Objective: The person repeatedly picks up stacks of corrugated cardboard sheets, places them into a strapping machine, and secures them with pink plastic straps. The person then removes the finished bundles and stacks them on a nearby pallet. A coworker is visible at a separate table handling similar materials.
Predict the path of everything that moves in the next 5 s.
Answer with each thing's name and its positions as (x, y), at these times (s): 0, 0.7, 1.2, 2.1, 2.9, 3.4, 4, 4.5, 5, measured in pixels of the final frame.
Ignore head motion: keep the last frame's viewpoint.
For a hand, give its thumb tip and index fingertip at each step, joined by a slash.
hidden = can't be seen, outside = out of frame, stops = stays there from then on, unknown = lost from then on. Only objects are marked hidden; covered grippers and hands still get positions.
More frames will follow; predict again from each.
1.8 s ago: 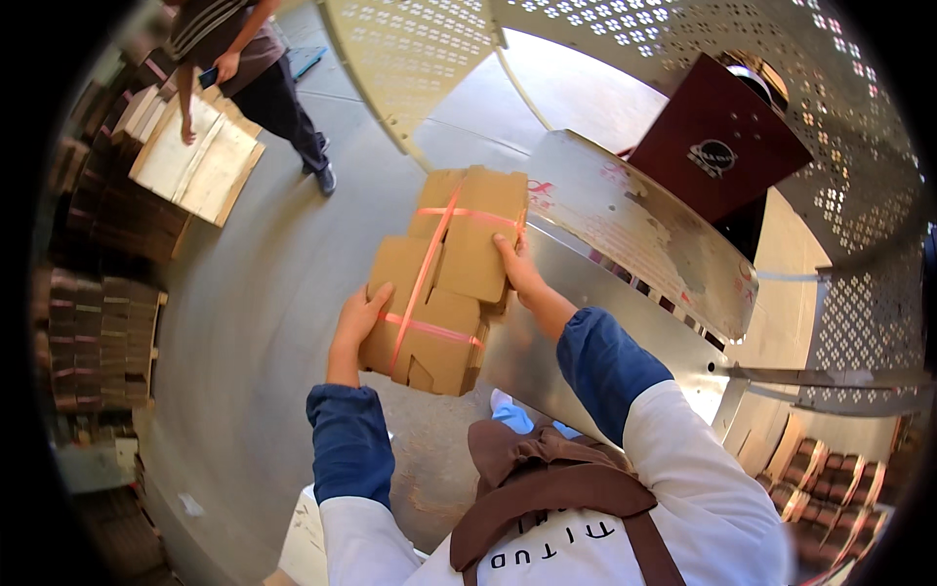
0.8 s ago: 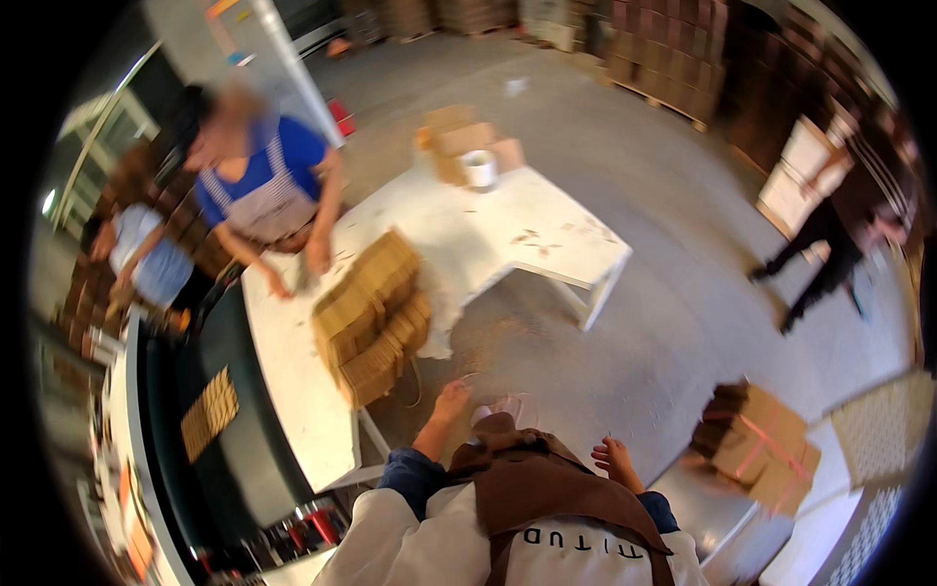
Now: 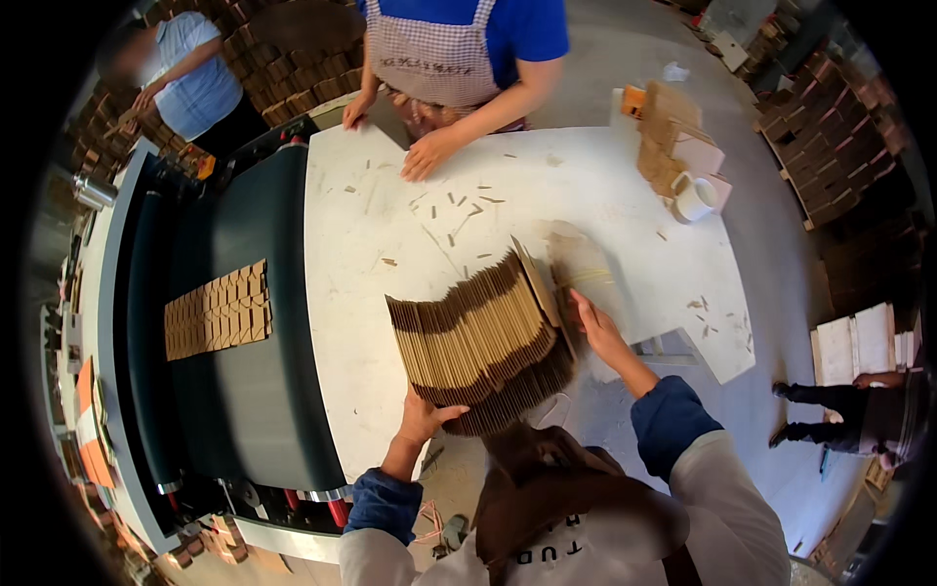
stack of folded brown cardboard sheets: (480, 344) (582, 394) outside outside outside outside outside outside outside
left hand: (467, 415)/(431, 361) (515, 457)/(526, 398) outside outside outside outside outside outside outside
right hand: (581, 306)/(572, 295) (666, 414)/(666, 383) outside outside outside outside outside outside outside

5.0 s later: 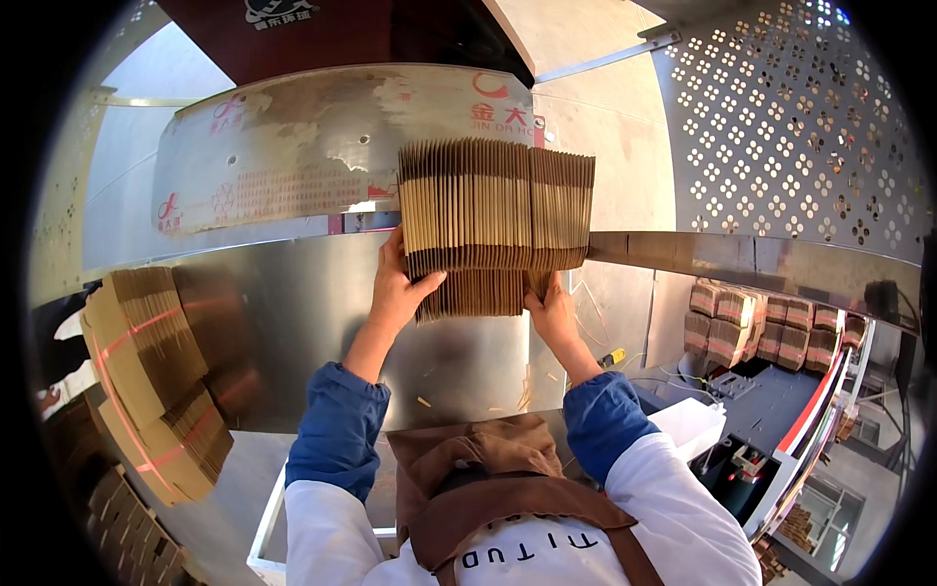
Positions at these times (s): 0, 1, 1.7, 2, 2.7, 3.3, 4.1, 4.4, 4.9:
stack of folded brown cardboard sheets: (492, 224) (482, 212) (474, 212) (487, 203) (497, 204) (468, 257) (241, 475) stops
left hand: (439, 276)/(406, 226) (447, 269)/(409, 224) (451, 265)/(414, 220) (448, 264)/(409, 215) (444, 259)/(409, 210) (448, 291)/(406, 251) (378, 496)/(367, 497) (478, 505)/(487, 497) (447, 545)/(448, 536)
right hand: (530, 292)/(546, 268) (531, 290)/(548, 260) (533, 286)/(549, 264) (528, 288)/(543, 267) (517, 285)/(537, 267) (527, 295)/(544, 268) (348, 312)/(352, 309) (445, 352)/(443, 337) (341, 539)/(330, 536)

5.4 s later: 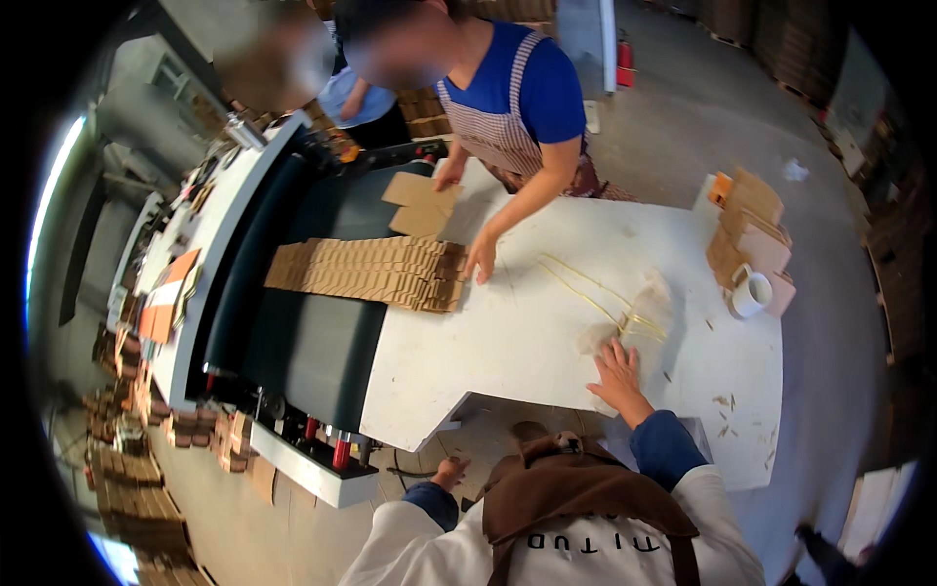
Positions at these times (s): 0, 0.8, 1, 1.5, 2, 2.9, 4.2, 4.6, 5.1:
left hand: (472, 459)/(466, 463) (490, 439)/(485, 442) (487, 440)/(481, 442) (486, 428)/(481, 430) (490, 432)/(483, 432) (489, 452)/(496, 429) (499, 435)/(491, 433) stops
right hand: (592, 382)/(597, 359) (616, 368)/(614, 360) (616, 371)/(614, 361) stops

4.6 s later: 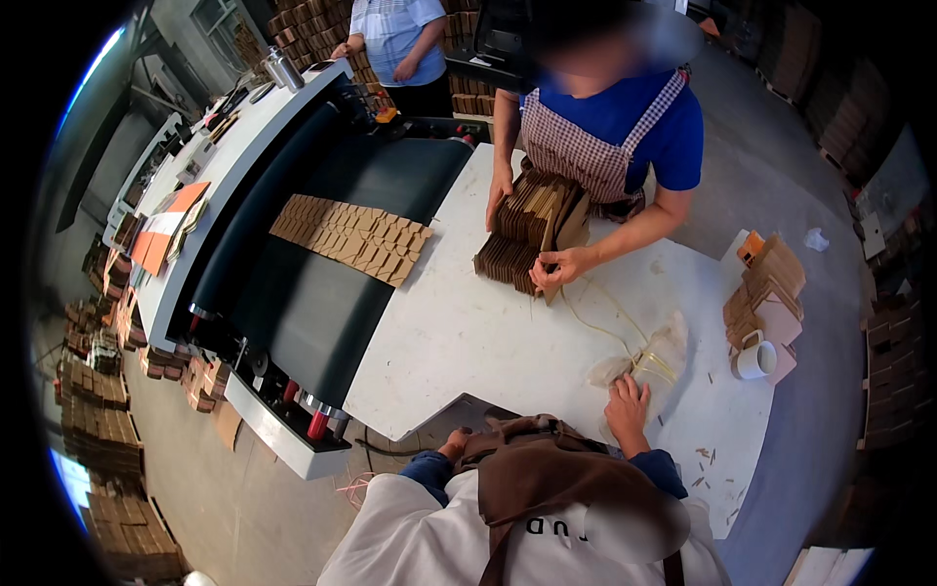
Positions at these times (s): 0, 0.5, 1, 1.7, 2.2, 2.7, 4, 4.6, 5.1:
stack of folded brown cardboard sheets: (531, 231) (531, 231) (531, 231) (593, 367) (585, 362) (574, 359) (583, 377) (579, 377) (587, 378)
left hand: (479, 432)/(471, 432) (477, 432)/(468, 432) (476, 440)/(469, 430) (548, 390)/(537, 343) (560, 401)/(560, 333) (568, 361)/(571, 333) (560, 412)/(561, 346) stops
right hand: (614, 400)/(612, 390) (612, 402)/(611, 391) (610, 402)/(609, 392) (650, 363)/(664, 353) (593, 413)/(624, 359) (594, 362)/(614, 327) (580, 429)/(618, 370) (601, 396)/(616, 369) (599, 396)/(616, 370)

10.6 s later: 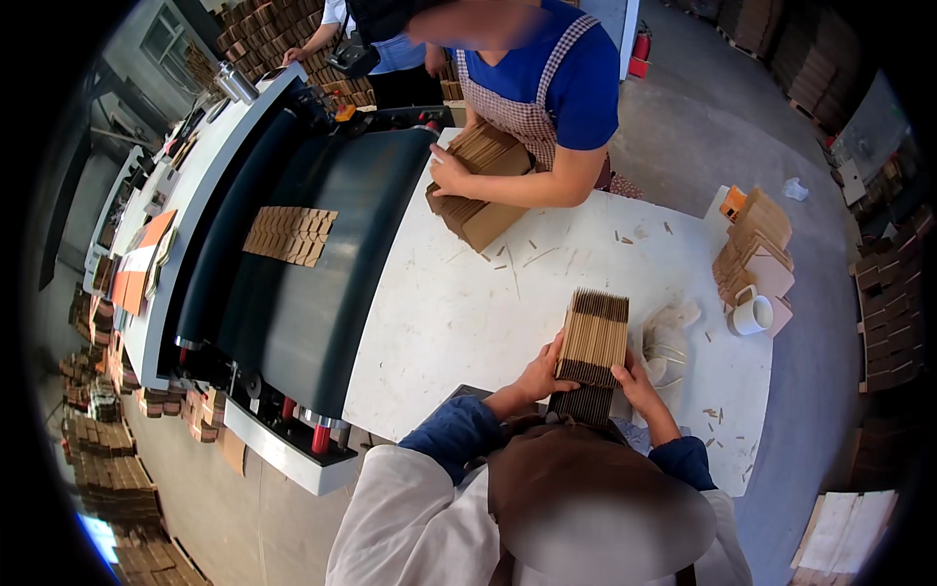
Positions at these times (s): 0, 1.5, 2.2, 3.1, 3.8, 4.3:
stack of folded brown cardboard sheets: (590, 353) (593, 351) (590, 342) (559, 345) (451, 408) outside
left hand: (575, 388)/(561, 328) (576, 384)/(566, 325) (570, 373)/(568, 323) (505, 372)/(506, 299) (452, 469)/(386, 432) outside

